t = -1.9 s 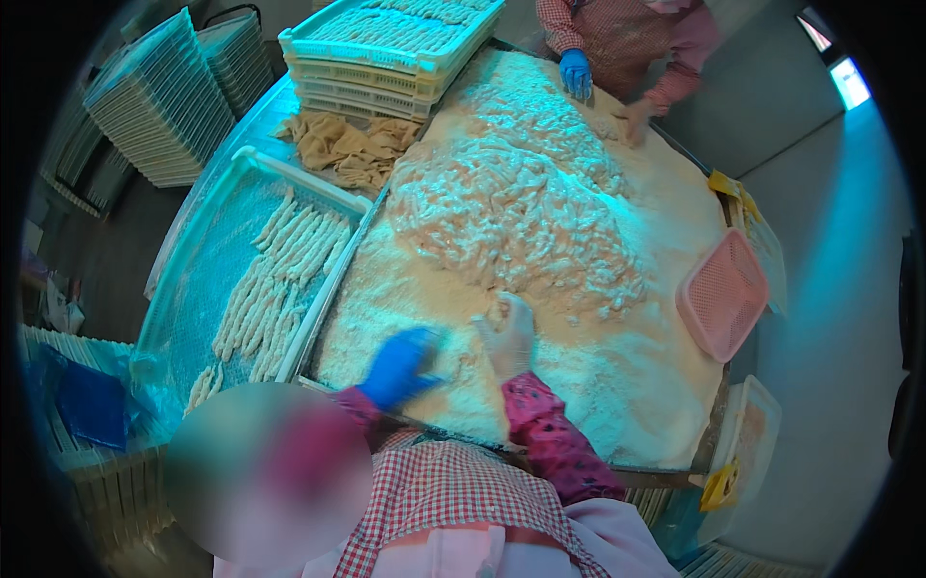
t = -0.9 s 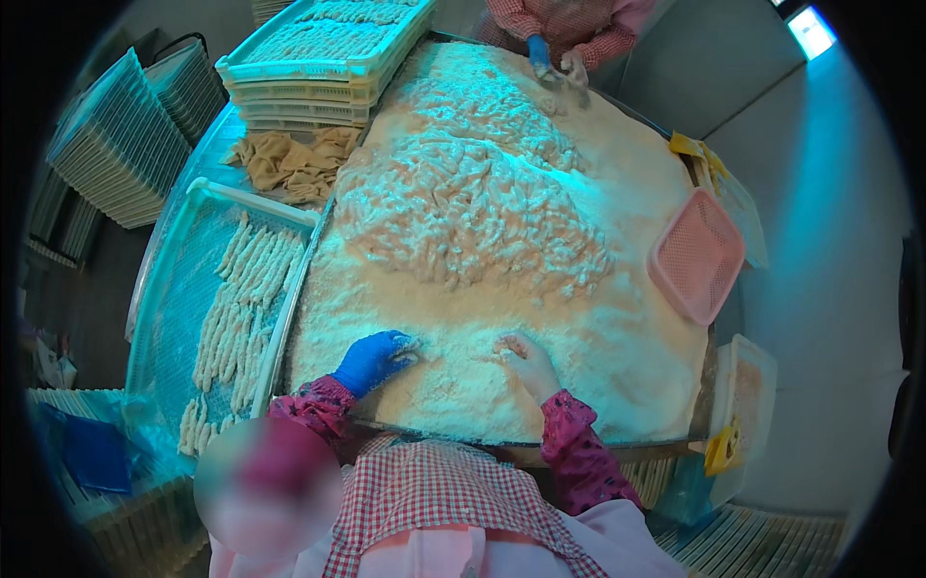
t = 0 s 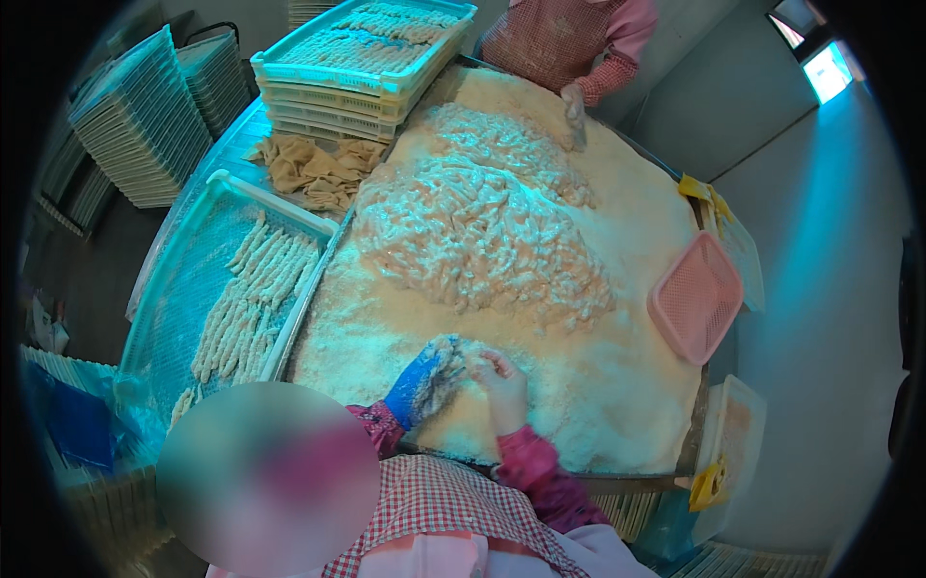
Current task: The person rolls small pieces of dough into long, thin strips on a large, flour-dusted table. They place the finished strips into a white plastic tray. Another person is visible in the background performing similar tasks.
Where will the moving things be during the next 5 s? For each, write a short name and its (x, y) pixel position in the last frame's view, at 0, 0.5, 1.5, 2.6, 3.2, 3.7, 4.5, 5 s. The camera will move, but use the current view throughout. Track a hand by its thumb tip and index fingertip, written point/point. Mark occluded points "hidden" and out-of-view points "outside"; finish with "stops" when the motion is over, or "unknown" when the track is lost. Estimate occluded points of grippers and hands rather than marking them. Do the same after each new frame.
floured dough strip: (450, 361) (457, 365) (404, 359) (474, 353) (168, 363) (168, 408) hidden hidden
floured dough strip: hidden hidden hidden hidden (523, 222) (545, 212) (525, 382) (517, 378)
left hand: (445, 356)/(453, 340) (441, 351)/(459, 324) (387, 330)/(413, 324) (449, 377)/(463, 322) (160, 350)/(167, 339) (161, 397)/(171, 397) (494, 393)/(500, 370) (484, 367)/(487, 356)
right hand: (475, 366)/(474, 351) (453, 369)/(456, 331) (468, 383)/(471, 360) (424, 390)/(454, 327) (519, 235)/(524, 221) (537, 223)/(542, 218) (542, 382)/(560, 368) (541, 370)/(557, 355)

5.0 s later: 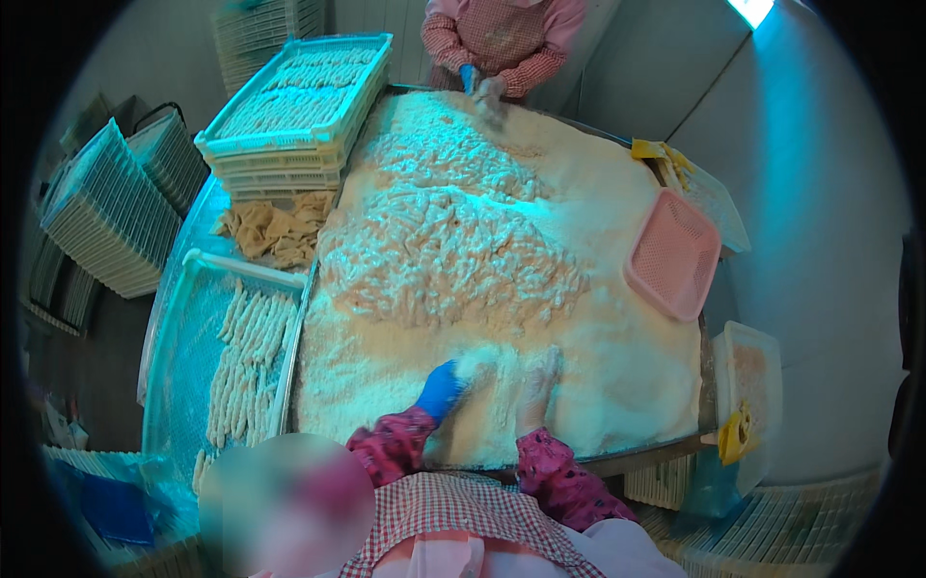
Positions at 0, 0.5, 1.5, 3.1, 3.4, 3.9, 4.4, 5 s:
floured dough strip: (506, 379) (460, 366) (212, 385) hidden hidden hidden hidden hidden
floured dough strip: hidden hidden (525, 230) (448, 355) (358, 322) (220, 317) hidden hidden
floured dough strip: hidden hidden hidden hidden hidden (522, 249) (494, 374) (489, 382)
left hand: (474, 376)/(475, 365) (439, 369)/(450, 345) (198, 369)/(201, 362) (439, 365)/(449, 346) (326, 308)/(348, 298) (217, 298)/(222, 290) (459, 389)/(445, 351) (471, 379)/(469, 365)
right hand: (527, 365)/(541, 348) (447, 382)/(449, 342) (528, 235)/(526, 222) (436, 374)/(440, 334) (510, 252)/(514, 237) (525, 262)/(527, 253) (505, 385)/(514, 364) (496, 377)/(513, 355)

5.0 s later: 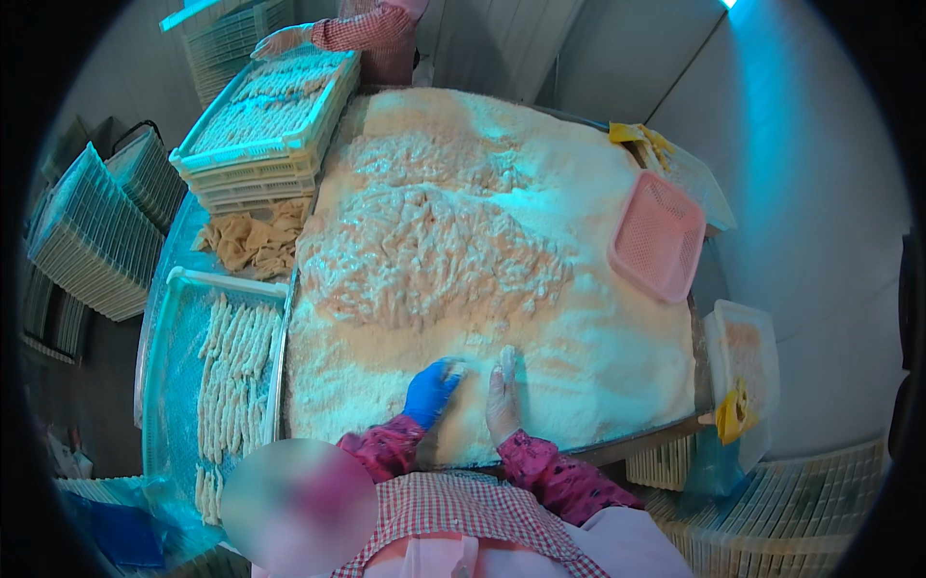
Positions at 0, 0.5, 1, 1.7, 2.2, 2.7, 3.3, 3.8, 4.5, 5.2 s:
floured dough strip: (479, 379) (406, 371) (182, 389) hidden hidden hidden hidden hidden hidden hidden
floured dough strip: hidden hidden (448, 266) (466, 376) (446, 364) (425, 369) (399, 372) (171, 465) hidden hidden
floured dough strip: hidden hidden hidden hidden hidden hidden hidden (467, 277) (469, 391) (335, 334)
left hand: (461, 376)/(458, 363) (385, 359)/(406, 344) (166, 389)/(170, 382) (421, 396)/(420, 360) (441, 382)/(440, 362) (427, 368)/(441, 359) (389, 370)/(408, 352) (158, 465)/(167, 453) (417, 394)/(418, 357) (346, 340)/(337, 324)
right hand: (486, 373)/(502, 350) (414, 328)/(430, 285) (448, 274)/(450, 259) (472, 384)/(470, 362) (489, 279)/(493, 269) (514, 356)/(517, 333) (387, 398)/(380, 351) (459, 285)/(461, 270) (473, 396)/(470, 377) (428, 380)/(421, 369)

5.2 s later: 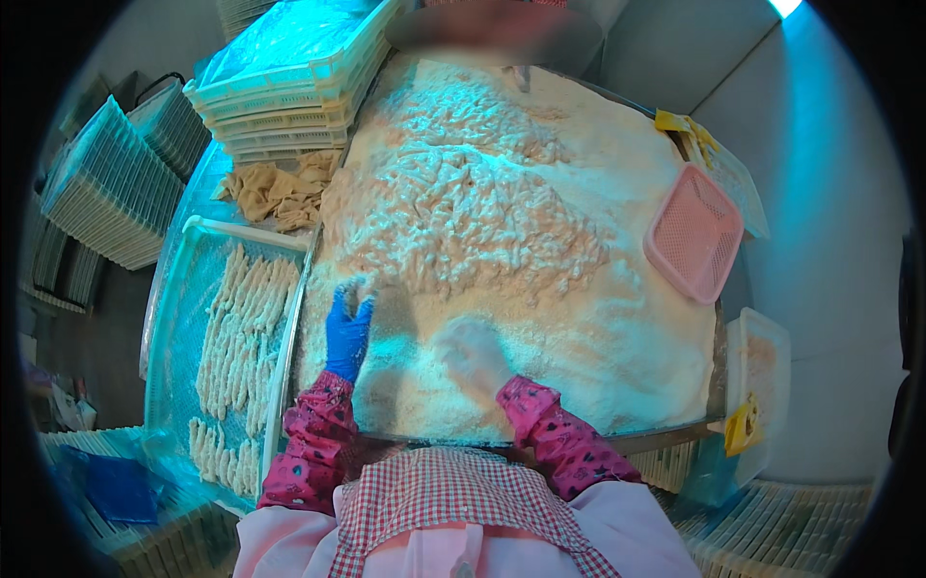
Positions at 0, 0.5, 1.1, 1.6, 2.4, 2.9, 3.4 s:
floured dough strip: (356, 293) (404, 331) (457, 359) (451, 344) (230, 272) hidden hidden
floured dough strip: hidden hidden hidden hidden (600, 246) (491, 372) (501, 359)
left hand: (367, 300)/(360, 282) (401, 324)/(412, 313) (428, 327)/(465, 311) (441, 351)/(443, 326) (216, 255)/(231, 256) (353, 328)/(354, 299) (473, 373)/(481, 355)
right hand: (450, 350)/(443, 338) (514, 357)/(510, 349) (471, 352)/(474, 317) (448, 333)/(457, 294) (589, 243)/(594, 240) (511, 401)/(506, 382) (510, 371)/(512, 345)

